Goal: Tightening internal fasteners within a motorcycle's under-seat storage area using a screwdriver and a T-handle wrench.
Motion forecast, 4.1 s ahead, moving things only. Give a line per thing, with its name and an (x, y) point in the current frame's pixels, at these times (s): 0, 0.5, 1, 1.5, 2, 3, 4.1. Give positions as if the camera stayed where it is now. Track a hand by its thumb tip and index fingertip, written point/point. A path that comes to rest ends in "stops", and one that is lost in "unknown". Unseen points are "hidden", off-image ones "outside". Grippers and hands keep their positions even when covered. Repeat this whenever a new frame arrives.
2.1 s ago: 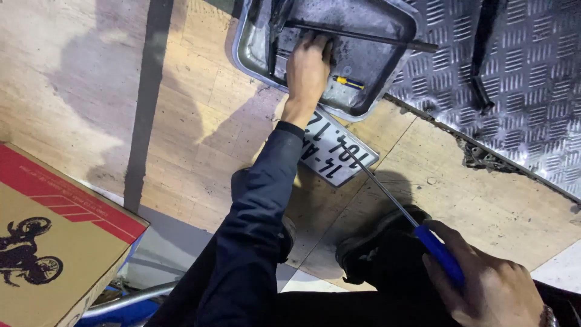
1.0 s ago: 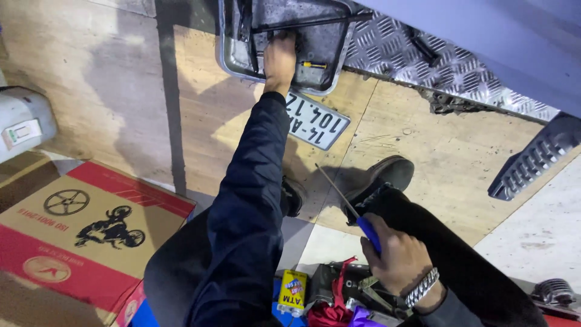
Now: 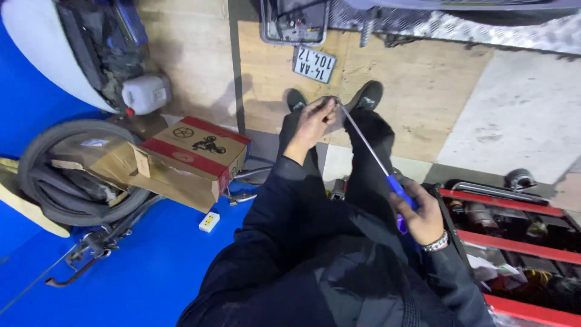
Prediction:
blue-handled screwdriver: (381, 167) (437, 179) (557, 114) outside outside outside outside
small metal screw: (338, 102) (388, 87) outside outside outside outside outside
left hand: (334, 101)/(337, 99) (389, 68)/(389, 84) outside outside outside outside outside
right hand: (391, 195)/(395, 186) (446, 220)/(450, 200) (559, 169)/(547, 156) outside outside outside outside

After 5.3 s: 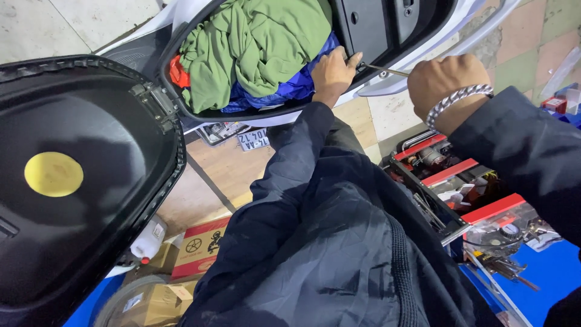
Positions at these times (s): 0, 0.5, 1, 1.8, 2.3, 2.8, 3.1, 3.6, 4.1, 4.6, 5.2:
blue-handled screwdriver: (403, 74) (399, 73) hidden hidden hidden (250, 54) (282, 69) (338, 93) (428, 135) (474, 79) (438, 72)
left hand: (360, 53)/(343, 64) (358, 54)/(342, 66) (359, 54)/(342, 66) (351, 121)/(341, 131) (309, 107)/(300, 103) (253, 63)/(249, 58) (238, 55)/(232, 50) (330, 116)/(327, 121) (390, 152)/(381, 148) (391, 78)/(378, 75) (372, 73)/(360, 69)
right hand: (424, 86)/(438, 89) (463, 102)/(419, 96) (337, 122)/(349, 97) (338, 144)/(336, 145) (341, 125)/(338, 124) (320, 123)/(319, 122) (318, 119)/(316, 118) (349, 118)/(346, 119) (471, 129)/(477, 112) (467, 84)/(484, 55) (434, 77)/(444, 50)

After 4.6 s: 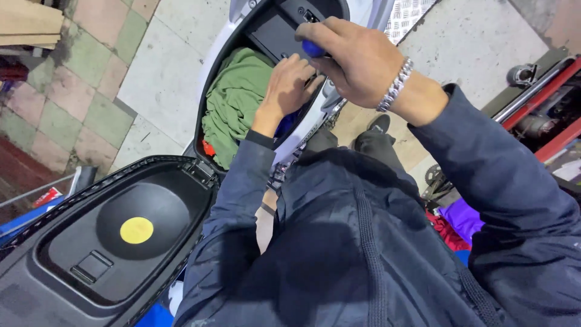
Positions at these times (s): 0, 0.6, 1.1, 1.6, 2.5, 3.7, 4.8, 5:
blue-handled screwdriver: (313, 52) (310, 58) (298, 83) (315, 73) (322, 77) (342, 74) (320, 80) (324, 82)
left hand: (322, 76)/(310, 79) (319, 78)/(310, 81) (299, 87)/(299, 85) (322, 77)/(309, 80) (322, 84)/(315, 82) (293, 96)/(294, 98) stops
right hand: (312, 58)/(302, 33) (311, 62)/(299, 41) (301, 91)/(318, 80) (329, 73)/(325, 62) (320, 85)/(349, 69) (350, 81)/(376, 63) (333, 87)/(349, 76) (324, 82)/(348, 96)

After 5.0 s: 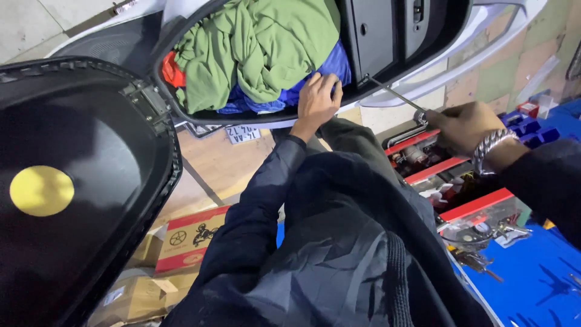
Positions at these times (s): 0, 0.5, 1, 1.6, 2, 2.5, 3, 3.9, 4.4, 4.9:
blue-handled screwdriver: (416, 106) (409, 111) (410, 109) (408, 105) (409, 111) (424, 103) (456, 56) (446, 43) (439, 9) outside
small metal screw: hidden hidden hidden hidden hidden hidden (369, 14) outside outside outside
left hand: (339, 82)/(335, 85) (338, 81)/(336, 84) (338, 80)/(336, 83) (338, 82)/(335, 85) (340, 81)/(336, 85) (351, 58)/(355, 50) (366, 4)/outside outside outside outside
right hand: (422, 110)/(432, 134) (411, 135)/(429, 128) (420, 134)/(438, 124) (418, 120)/(443, 128) (420, 131)/(434, 134) (447, 135)/(447, 120) (497, 80)/(484, 72) (471, 69)/(469, 56) (464, 36)/(468, 17) outside

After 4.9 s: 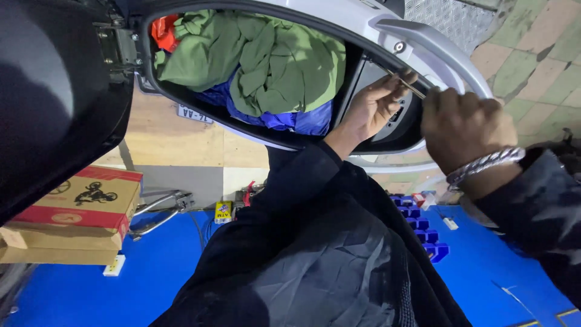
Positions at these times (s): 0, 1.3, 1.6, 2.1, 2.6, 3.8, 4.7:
blue-handled screwdriver: (419, 94) (427, 103) (427, 100) (428, 103) (430, 101) (405, 110) (192, 185)
left hand: (397, 79)/(411, 73) (407, 85)/(410, 77) (405, 78)/(408, 76) (401, 75)/(406, 70) (399, 67)/(402, 70) (358, 96)/(342, 93) (205, 189)/(207, 186)
right hand: (428, 102)/(442, 98) (473, 122)/(447, 108) (447, 128)/(443, 107) (470, 114)/(476, 161) (436, 140)/(463, 104) (436, 145)/(440, 145) (221, 188)/(227, 179)

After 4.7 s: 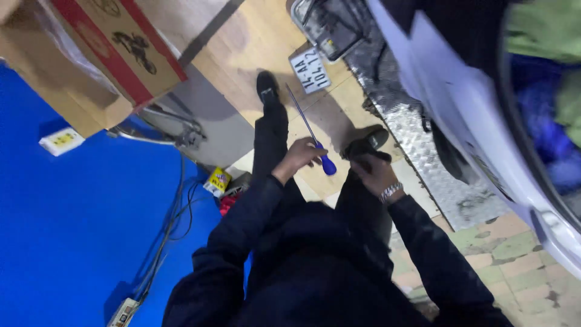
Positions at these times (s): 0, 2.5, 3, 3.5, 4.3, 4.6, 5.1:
blue-handled screwdriver: (311, 133) (286, 55) stops
black T-handle wrench: (334, 18) (330, 45) (333, 92) (449, 225) outside outside outside
dark bolts: hidden hidden (277, 90) (350, 173) (546, 302) outside outside
right hand: (352, 162)/(357, 158) (310, 95)/(311, 103) (299, 124)/(297, 125) (371, 193)/(364, 192) (517, 284)/(501, 272) (578, 289)/(556, 276) outside/(568, 285)

